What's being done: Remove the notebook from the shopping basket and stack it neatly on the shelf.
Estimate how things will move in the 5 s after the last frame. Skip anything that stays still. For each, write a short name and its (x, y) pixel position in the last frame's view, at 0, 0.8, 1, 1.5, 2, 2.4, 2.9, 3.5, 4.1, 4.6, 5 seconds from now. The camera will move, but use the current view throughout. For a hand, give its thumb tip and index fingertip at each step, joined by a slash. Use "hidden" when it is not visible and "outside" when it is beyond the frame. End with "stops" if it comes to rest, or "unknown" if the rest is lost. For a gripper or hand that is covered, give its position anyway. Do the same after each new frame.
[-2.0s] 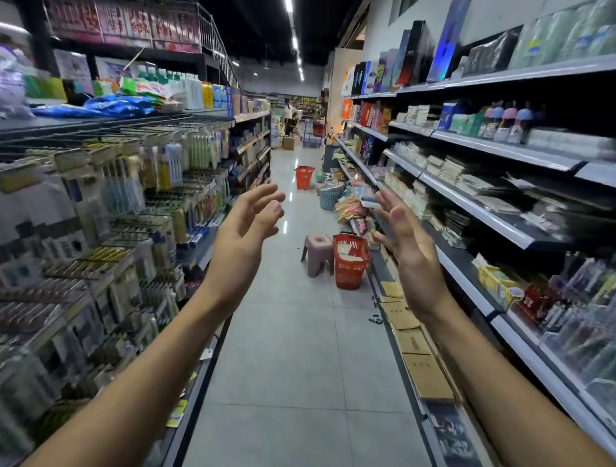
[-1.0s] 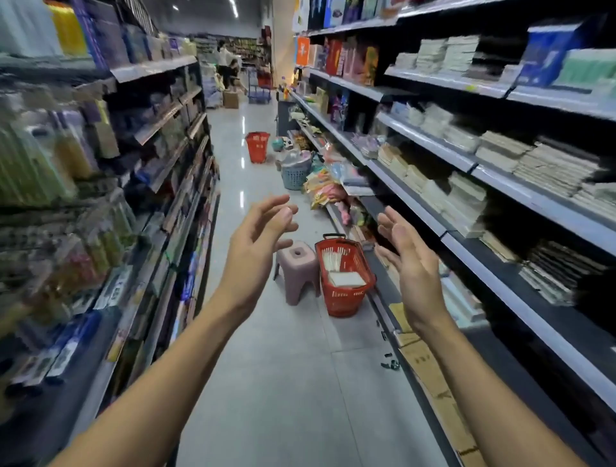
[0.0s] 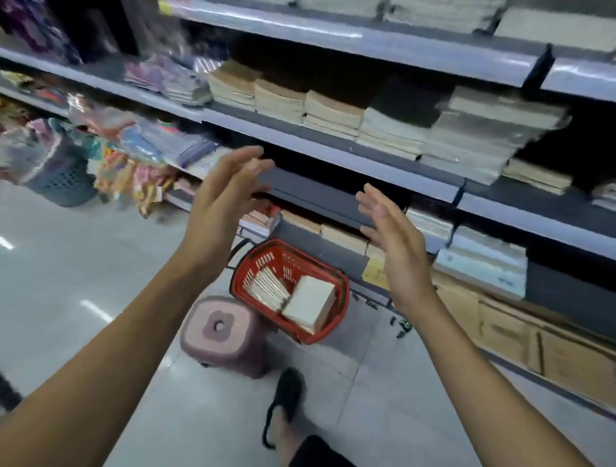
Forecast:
white spiral notebook in plastic wrap: (309, 300) (309, 300) (309, 300) (309, 300) (309, 300) (307, 300) (305, 295) (304, 238) (346, 206) (351, 198) (355, 193)
left hand: (256, 164)/(265, 153) (268, 177)/(277, 177) (270, 203)/(278, 203) (282, 249)/(288, 248) (290, 271)/(293, 266) (290, 295)/(295, 288) (290, 291)/(294, 288) (278, 235)/(283, 229) (321, 202)/(325, 195) (328, 203)/(330, 191) (329, 201)/(330, 187)
right hand: (374, 202)/(364, 182) (302, 207)/(314, 206) (306, 235)/(316, 233) (313, 276)/(320, 274) (310, 299)/(319, 301) (304, 311)/(315, 310) (307, 298)/(308, 298) (299, 246)/(299, 241) (353, 208)/(354, 209) (348, 208)/(359, 207) (351, 207)/(362, 205)

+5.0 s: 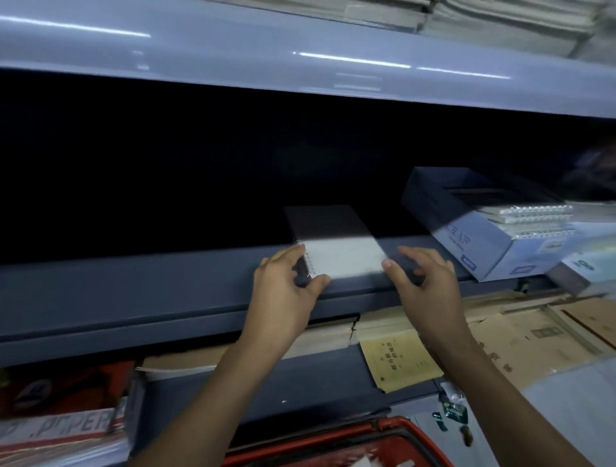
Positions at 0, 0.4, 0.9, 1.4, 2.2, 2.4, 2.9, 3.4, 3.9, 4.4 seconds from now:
white spiral notebook in plastic wrap: outside outside outside outside (376, 322) (359, 286) (333, 240) (337, 235) (338, 218) (338, 218)
left hand: (330, 272)/(304, 239) (323, 412)/(310, 374) outside outside (350, 453)/(330, 364) (335, 346)/(316, 293) (332, 260)/(303, 228) (322, 272)/(299, 239) outside/(319, 451) outside
right hand: (389, 259)/(396, 245) (394, 437)/(392, 429) outside outside (463, 443)/(457, 374) (424, 339)/(419, 317) (382, 245)/(384, 241) (382, 271)/(394, 246) outside outside

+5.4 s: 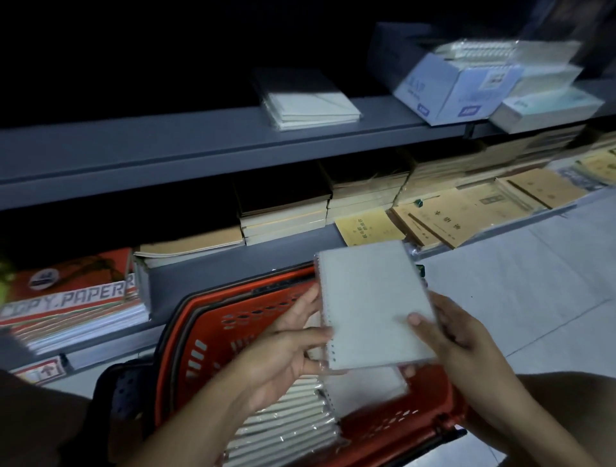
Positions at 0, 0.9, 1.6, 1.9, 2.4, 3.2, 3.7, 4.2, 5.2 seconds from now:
white spiral notebook in plastic wrap: (373, 304) (333, 156) (307, 101) (303, 97) (304, 90) stops
white spiral notebook in plastic wrap: (364, 388) (364, 388) (364, 388) (364, 388) (364, 388) (347, 345) (347, 330) (376, 281) (339, 143)
left hand: (336, 335)/(332, 282) (298, 190)/(276, 136) (300, 99)/(268, 69) (294, 104)/(272, 85) (286, 145)/(272, 122) (320, 356)/(316, 350) (317, 337)/(323, 322) (332, 295)/(318, 248) (297, 174)/(281, 134)
right hand: (415, 314)/(405, 289) (387, 173)/(387, 147) (349, 105)/(359, 94) (347, 109)/(351, 94) (367, 148)/(367, 135) (367, 350)/(373, 349) (371, 324)/(384, 332) (413, 265)/(410, 266) (398, 166)/(395, 145)

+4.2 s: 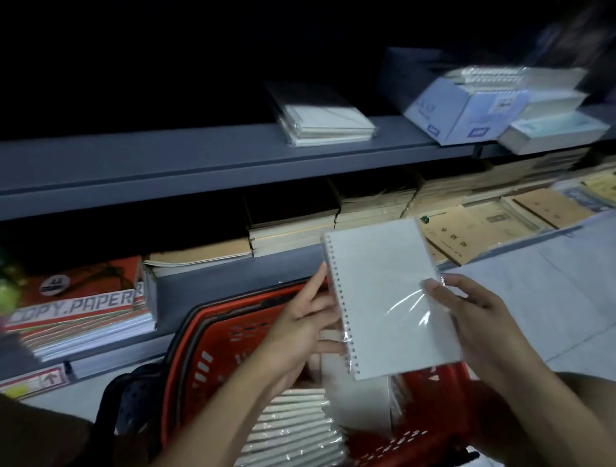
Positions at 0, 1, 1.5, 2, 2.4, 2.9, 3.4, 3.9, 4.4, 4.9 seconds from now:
white spiral notebook in plastic wrap: (390, 298) (357, 163) (319, 98) (317, 105) stops
white spiral notebook in plastic wrap: (361, 400) (361, 400) (361, 400) (361, 400) (361, 400) (357, 362) (354, 364) (344, 327) (315, 308) (338, 292)
left hand: (345, 310)/(332, 262) (317, 190)/(302, 152) (300, 87)/(283, 82) (313, 121)/(290, 94) (302, 137)/(287, 113) (327, 337)/(325, 325) (343, 358)/(336, 337) (334, 293)/(355, 307) (289, 289)/(298, 285) (292, 307)/(329, 291)
right hand: (426, 283)/(423, 283) (414, 185)/(411, 165) (369, 86)/(363, 85) (362, 124)/(366, 112) (385, 138)/(394, 122) (369, 360)/(381, 343) (371, 362)/(374, 370) (319, 317)/(314, 316) (351, 310)/(340, 299) (395, 253)/(352, 268)

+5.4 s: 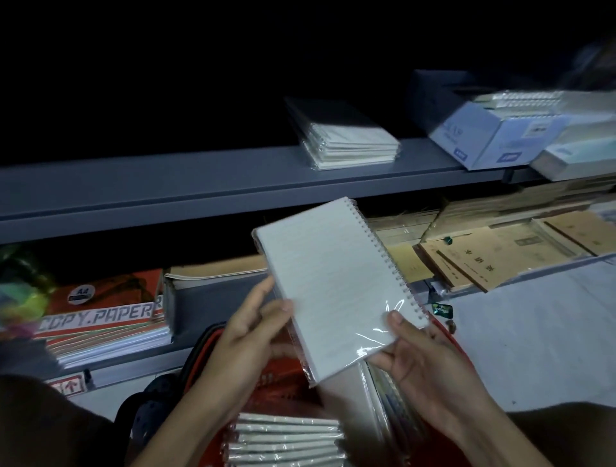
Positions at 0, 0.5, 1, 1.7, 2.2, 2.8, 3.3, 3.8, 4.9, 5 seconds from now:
white spiral notebook in plastic wrap: (339, 287) (352, 229) (355, 123) (342, 114) (358, 116) (369, 120) stops
white spiral notebook in plastic wrap: (348, 414) (348, 414) (348, 414) (348, 414) (348, 414) (348, 414) (363, 413) (370, 393) (403, 229) (413, 218)
left hand: (300, 305)/(290, 269) (311, 265)/(298, 220) (333, 150)/(311, 117) (337, 131)/(324, 113) (358, 134)/(341, 112) (368, 165)/(346, 136) (349, 366)/(341, 341) (330, 361)/(330, 339) (368, 281)/(355, 244) (383, 283)/(365, 231)
right hand: (386, 318)/(366, 317) (402, 289)/(403, 249) (410, 145)/(398, 137) (390, 134)/(397, 125) (404, 136)/(414, 130) (436, 172)/(441, 162) (358, 393)/(368, 381) (376, 365)/(378, 364) (448, 269)/(444, 246) (457, 258)/(449, 238)

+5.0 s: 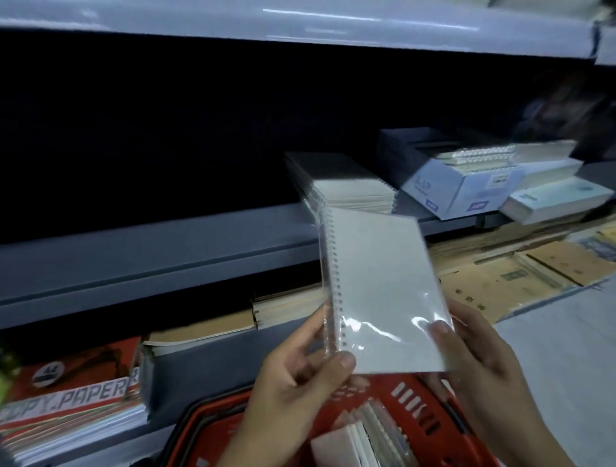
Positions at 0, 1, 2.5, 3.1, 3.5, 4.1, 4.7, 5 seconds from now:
white spiral notebook in plastic wrap: (383, 291) (341, 162) (332, 168) (332, 168) (332, 168) (332, 168) (332, 168) hidden
white spiral notebook in plastic wrap: (335, 450) hidden (343, 465) (340, 462) (390, 421) (386, 302) (364, 216) (351, 146)
left hand: (360, 363)/(340, 302) (331, 176)/(312, 171) (325, 440)/(326, 427) (325, 436)/(326, 418) (342, 404)/(347, 378) (342, 356)/(339, 314) (348, 272)/(313, 221) (330, 166)/(327, 165)
right hand: (436, 323)/(426, 301) (394, 164)/(385, 171) (355, 456)/(361, 460) (347, 465)/(353, 466) (406, 372)/(403, 378) (450, 293)/(432, 277) (431, 235)/(418, 218) (403, 162)/(392, 158)

